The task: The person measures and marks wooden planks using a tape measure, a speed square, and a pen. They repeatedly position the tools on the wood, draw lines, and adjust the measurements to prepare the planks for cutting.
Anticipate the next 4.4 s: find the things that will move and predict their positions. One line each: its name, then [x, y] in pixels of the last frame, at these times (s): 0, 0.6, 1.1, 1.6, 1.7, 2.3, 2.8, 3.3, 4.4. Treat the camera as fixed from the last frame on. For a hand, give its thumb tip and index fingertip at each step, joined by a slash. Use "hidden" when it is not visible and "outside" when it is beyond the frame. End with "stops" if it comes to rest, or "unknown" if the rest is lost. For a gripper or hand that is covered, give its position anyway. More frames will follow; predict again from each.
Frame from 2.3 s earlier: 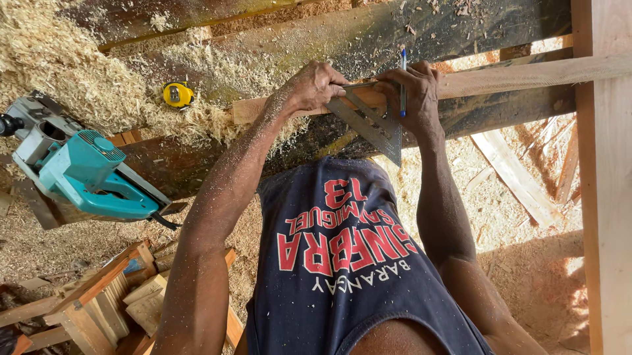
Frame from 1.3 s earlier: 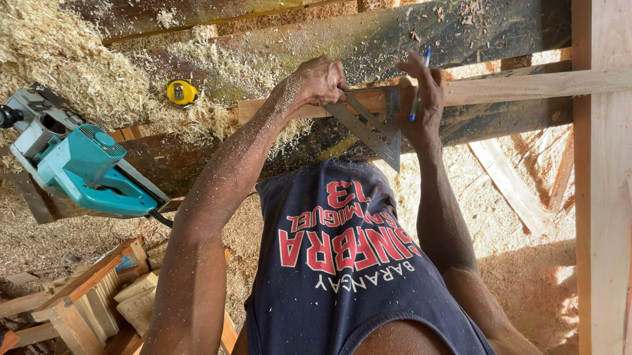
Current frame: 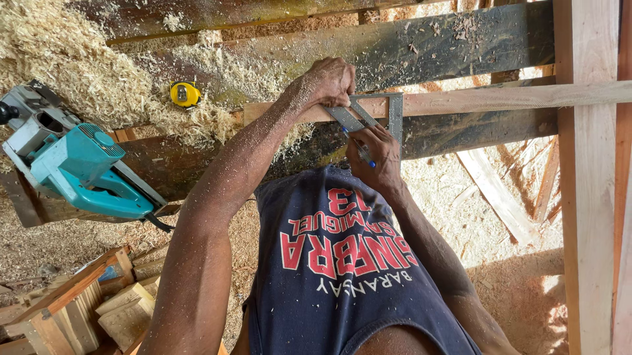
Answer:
gray metal speed square: [373, 118] [375, 117] [375, 115] [386, 123] [416, 117] [418, 145] [325, 147] [305, 117] [313, 116]
blue ballpoint pen: [360, 150] [361, 148] [360, 142] [418, 166] [432, 171] [429, 189] [355, 171] [395, 162] [380, 118]
long pale wooden plank: [464, 101] [464, 101] [464, 101] [464, 101] [481, 99] [473, 100] [447, 87] stops
left hand: [347, 102]/[348, 90] [343, 100]/[346, 90] [345, 101]/[347, 91] [323, 122]/[327, 77] [306, 135]/[303, 86] [298, 146]/[295, 111] [327, 151]/[333, 143] [283, 97]/[287, 92] [296, 89]/[299, 89]
right hand: [348, 138]/[346, 130] [350, 135]/[347, 129] [354, 137]/[351, 132] [417, 143]/[406, 152] [436, 149]/[422, 158] [432, 170]/[416, 173] [340, 160]/[335, 150] [390, 142]/[380, 143] [373, 105]/[367, 108]

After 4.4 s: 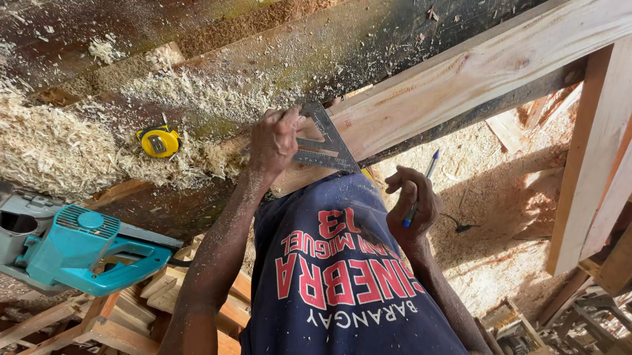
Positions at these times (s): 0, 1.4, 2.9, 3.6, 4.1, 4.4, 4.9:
gray metal speed square: [321, 142] [325, 151] [286, 158] [292, 162] [290, 159] [290, 159] [284, 153]
blue ballpoint pen: [421, 189] [378, 184] [401, 167] [368, 145] [353, 146] [348, 147] [394, 136]
left hand: [295, 114]/[297, 107] [306, 121]/[307, 114] [262, 170]/[257, 173] [267, 178]/[262, 179] [267, 176]/[262, 176] [267, 175]/[264, 174] [247, 145]/[250, 134]
right hand: [412, 177]/[400, 168] [367, 175]/[364, 164] [397, 163]/[392, 154] [360, 146]/[354, 139] [343, 150]/[337, 147] [336, 151]/[332, 148] [384, 130]/[377, 129]

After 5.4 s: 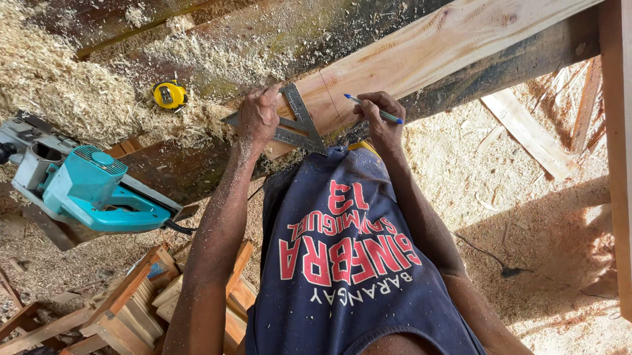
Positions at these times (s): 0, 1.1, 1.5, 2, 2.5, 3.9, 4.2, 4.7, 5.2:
gray metal speed square: [294, 125] [263, 101] [231, 159] [290, 155] [269, 81] [353, 4] [358, 1] [354, 2] [351, 3]
blue ballpoint pen: [375, 109] [450, 92] [476, 28] outside outside outside outside outside outside
long pale wooden plank: [454, 39] [454, 39] [503, 10] outside outside outside stops
left hand: [272, 94]/[278, 85] [223, 86]/[229, 80] [211, 162]/[219, 159] [256, 170]/[258, 162] [307, 105]/[307, 102] [334, 54]/[350, 58] [331, 48]/[352, 52] [327, 52]/[347, 56] [327, 55]/[346, 57]
right hand: [365, 100]/[359, 98] [426, 98]/[429, 77] [459, 66]/[460, 26] [479, 36]/outside outside outside outside outside outside

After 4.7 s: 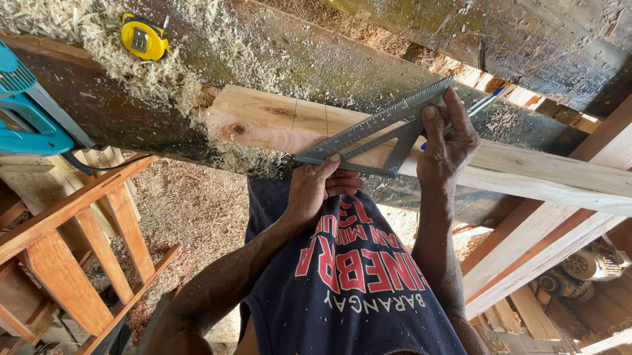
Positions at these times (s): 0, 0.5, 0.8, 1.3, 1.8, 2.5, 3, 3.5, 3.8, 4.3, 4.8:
gray metal speed square: [385, 136] [382, 136] [384, 137] [380, 136] [402, 120] [362, 148] [356, 260] [425, 323] [517, 300] outside outside
blue ballpoint pen: [468, 114] [468, 112] [468, 114] [482, 163] [315, 158] [401, 142] [381, 277] [453, 338] [532, 304] outside outside
left hand: [334, 157]/[348, 163] [332, 159]/[347, 163] [333, 158]/[348, 163] [333, 157]/[347, 164] [333, 157]/[345, 161] [333, 158]/[347, 163] [344, 261]/[345, 253] [408, 316]/[420, 307] [493, 313]/[510, 306] [623, 262]/outside outside
right hand: [429, 112]/[447, 92] [428, 110]/[444, 90] [430, 112]/[447, 92] [457, 149]/[467, 96] [302, 156]/[306, 155] [365, 128]/[369, 133] [344, 280]/[376, 266] [454, 343]/[449, 323] [536, 314]/[523, 292] outside outside

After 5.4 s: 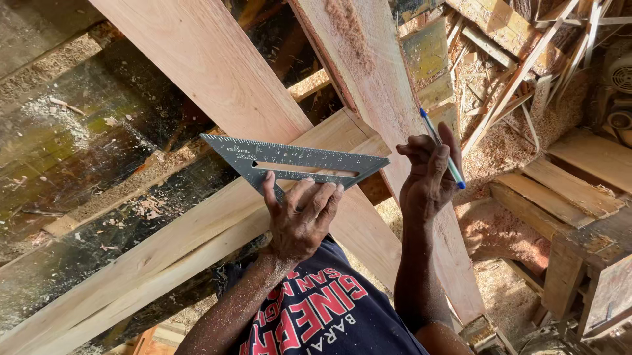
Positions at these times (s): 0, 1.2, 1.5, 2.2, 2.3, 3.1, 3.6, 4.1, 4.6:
gray metal speed square: [291, 168] [263, 186] [253, 188] [163, 258] [211, 256] [315, 217] [324, 193] stops
blue ballpoint pen: [442, 148] [423, 134] [391, 117] [428, 196] [397, 237] [374, 207] [394, 169] [390, 168] [364, 181]
long pale wooden plank: [178, 251] [178, 251] [185, 253] [174, 271] stops
left hand: [331, 201]/[337, 186] [305, 215]/[308, 205] [298, 218]/[302, 207] [186, 301]/[191, 287] [215, 290]/[216, 263] [293, 199]/[287, 186] [303, 180]/[303, 164] stops
right hand: [445, 149]/[438, 126] [425, 134]/[416, 113] [399, 121]/[383, 104] [422, 198]/[411, 177] [383, 243]/[379, 218] [347, 208]/[351, 196] [375, 167]/[376, 155] [399, 178]/[386, 144] [359, 178]/[355, 165]

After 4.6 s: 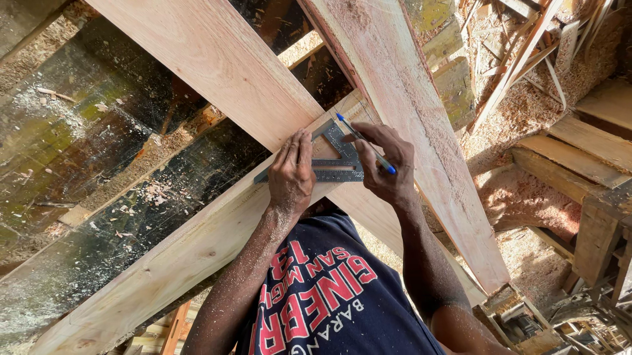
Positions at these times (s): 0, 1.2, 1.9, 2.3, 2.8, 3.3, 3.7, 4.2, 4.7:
gray metal speed square: [328, 160] [118, 335] [318, 192] [350, 178] [393, 198] [326, 221] [344, 183] [303, 200] [300, 195]
blue ballpoint pen: [365, 143] hidden hidden [438, 130] [449, 173] [397, 197] [358, 233] [395, 211] [402, 201]
long pale wooden plank: [188, 251] [194, 257] [175, 275] [191, 283] stops
left hand: [303, 151]/[304, 130] outside [320, 232]/[325, 219] [341, 222]/[346, 208] [359, 231]/[363, 206] [316, 184]/[319, 168] [322, 176]/[320, 163] [318, 216]/[322, 201] [314, 224]/[319, 217]
right hand: [360, 140]/[355, 126] [382, 121]/[389, 131] [367, 87]/[382, 107] [422, 118]/[417, 106] [451, 170]/[431, 179] [381, 219]/[377, 190] [334, 235]/[329, 241] [395, 202]/[370, 198] [389, 175]/[373, 183]

